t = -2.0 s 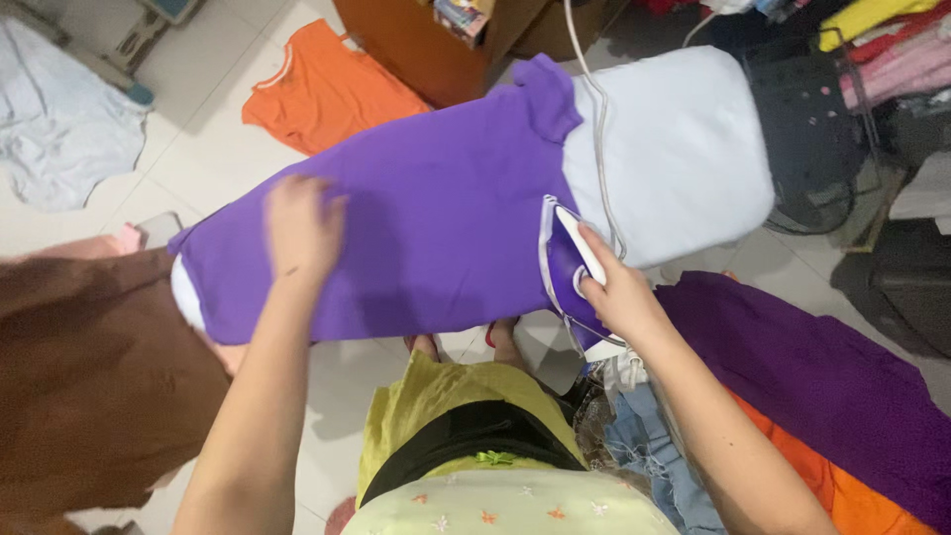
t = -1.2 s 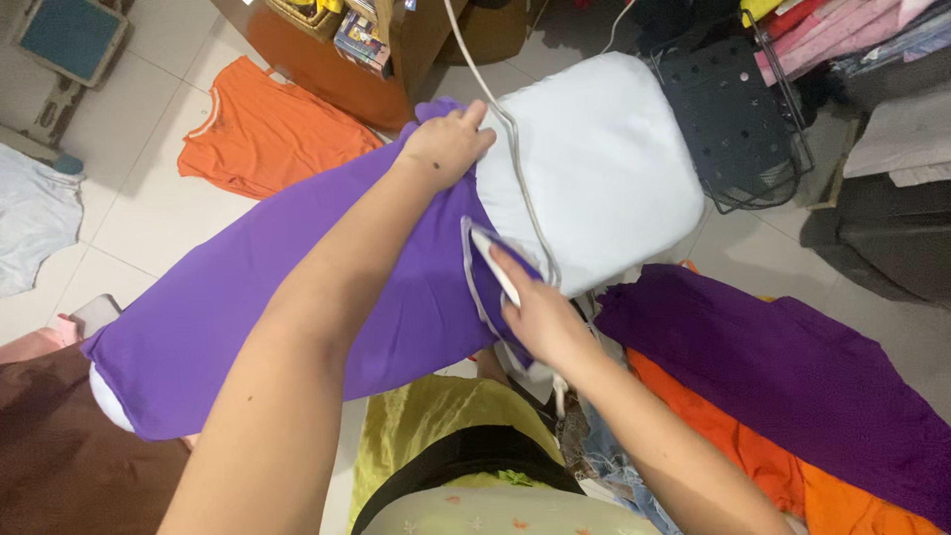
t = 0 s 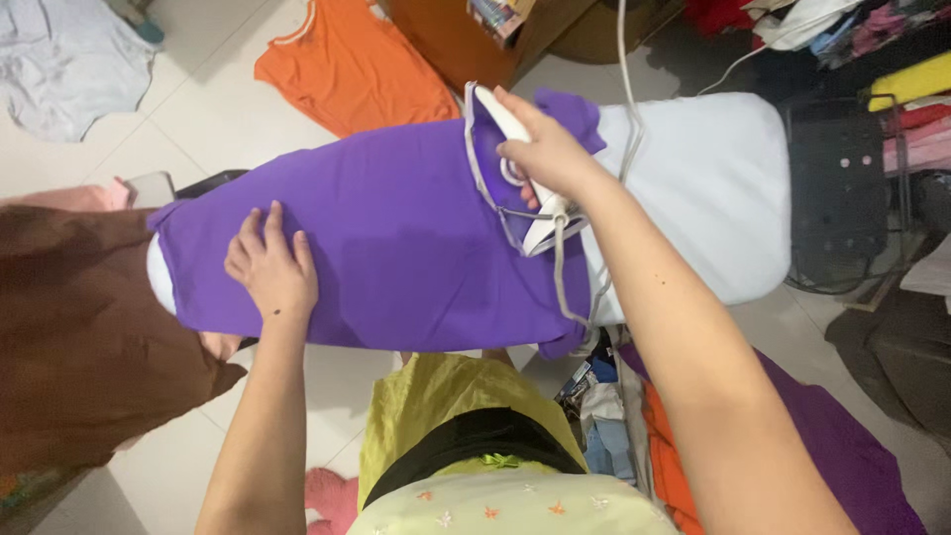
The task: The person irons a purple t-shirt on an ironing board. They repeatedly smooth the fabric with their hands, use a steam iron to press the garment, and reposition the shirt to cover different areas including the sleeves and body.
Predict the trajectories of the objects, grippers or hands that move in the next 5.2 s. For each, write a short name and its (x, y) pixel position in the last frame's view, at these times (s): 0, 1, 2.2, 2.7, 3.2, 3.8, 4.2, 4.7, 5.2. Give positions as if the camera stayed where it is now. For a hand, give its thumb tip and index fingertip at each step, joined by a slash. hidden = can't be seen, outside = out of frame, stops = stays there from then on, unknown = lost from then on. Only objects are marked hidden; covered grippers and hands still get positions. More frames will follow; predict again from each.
purple and white steam iron: (517, 166) (459, 227) (372, 256) (347, 246) (289, 303) (222, 286) (360, 323) (476, 179) (527, 294)
left hand: (302, 237)/(275, 206) (259, 245)/(213, 210) (247, 251)/(211, 215) (193, 282)/(142, 270) (155, 291)/(170, 270) (102, 317)/(141, 288) (204, 243)/(185, 217) (395, 222)/(371, 177) (414, 234)/(381, 183)
right hand: (504, 162)/(502, 95) (451, 237)/(434, 182) (368, 266)/(321, 223) (339, 249)/(292, 211) (279, 308)/(217, 281) (207, 295)/(144, 283) (373, 347)/(321, 329) (474, 175)/(462, 113) (525, 298)/(530, 240)

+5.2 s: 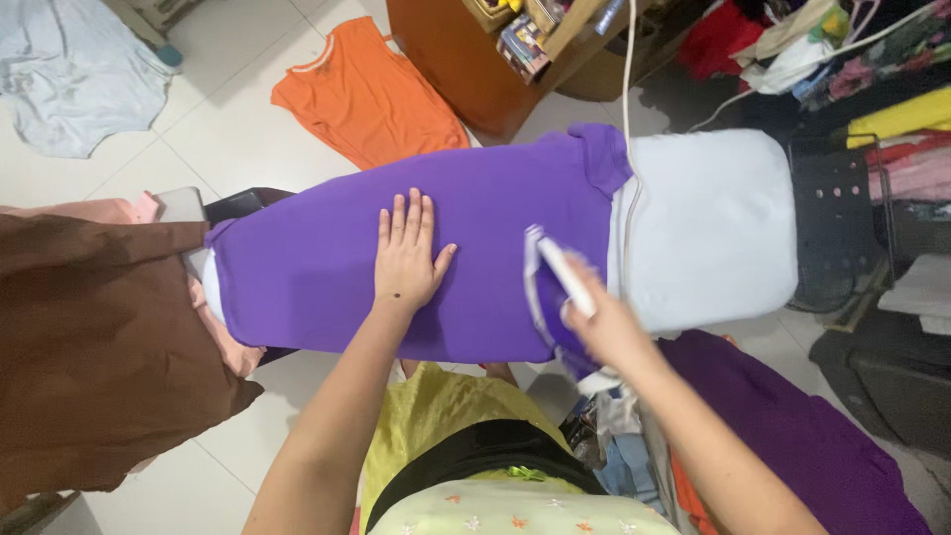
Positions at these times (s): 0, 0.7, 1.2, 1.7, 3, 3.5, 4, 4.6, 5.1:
purple and white steam iron: (566, 305) (685, 261) (694, 266) (630, 275) (610, 201) (585, 244) (594, 294) (635, 225) (615, 238)
bright purple t-shirt: (431, 253) (393, 242) (390, 245) (396, 245) (403, 243) (412, 241) (412, 241) (416, 242) (419, 245)
left hand: (453, 247)/(424, 199) (402, 278)/(380, 234) (548, 250)/(551, 231) (538, 178)/(549, 152) (508, 312)/(533, 275) (497, 272)/(501, 222) (498, 265)/(499, 228) (545, 306)/(552, 285) (550, 296)/(550, 280)
right hand: (564, 309)/(568, 253) (686, 261)/(705, 206) (693, 269)/(716, 224) (632, 287)/(637, 230) (610, 188)/(610, 134) (585, 231)/(599, 183) (596, 293)/(602, 245) (640, 216)/(643, 163) (614, 235)/(620, 183)

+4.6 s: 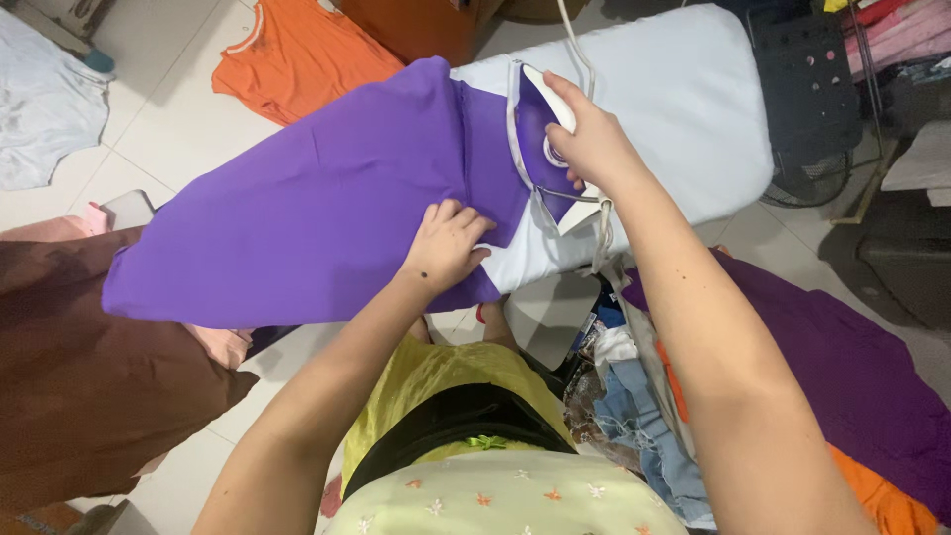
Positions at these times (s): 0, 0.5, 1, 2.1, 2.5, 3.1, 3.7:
purple and white steam iron: (553, 146) (538, 165) (508, 197) (536, 179) (538, 175) (535, 178) (545, 187)
bright purple t-shirt: (327, 211) (328, 213) (311, 214) (306, 233) stops
left hand: (485, 253)/(488, 229) (485, 241)/(483, 224) (424, 216)/(419, 176) (434, 118)/(434, 106) (452, 116)/(436, 110) (439, 105)/(439, 106) (450, 120)/(441, 116)
right hand: (553, 134)/(548, 73) (534, 162)/(532, 102) (507, 193)/(488, 136) (542, 185)/(512, 133) (543, 185)/(513, 135) (541, 189)/(508, 137) (548, 195)/(529, 137)

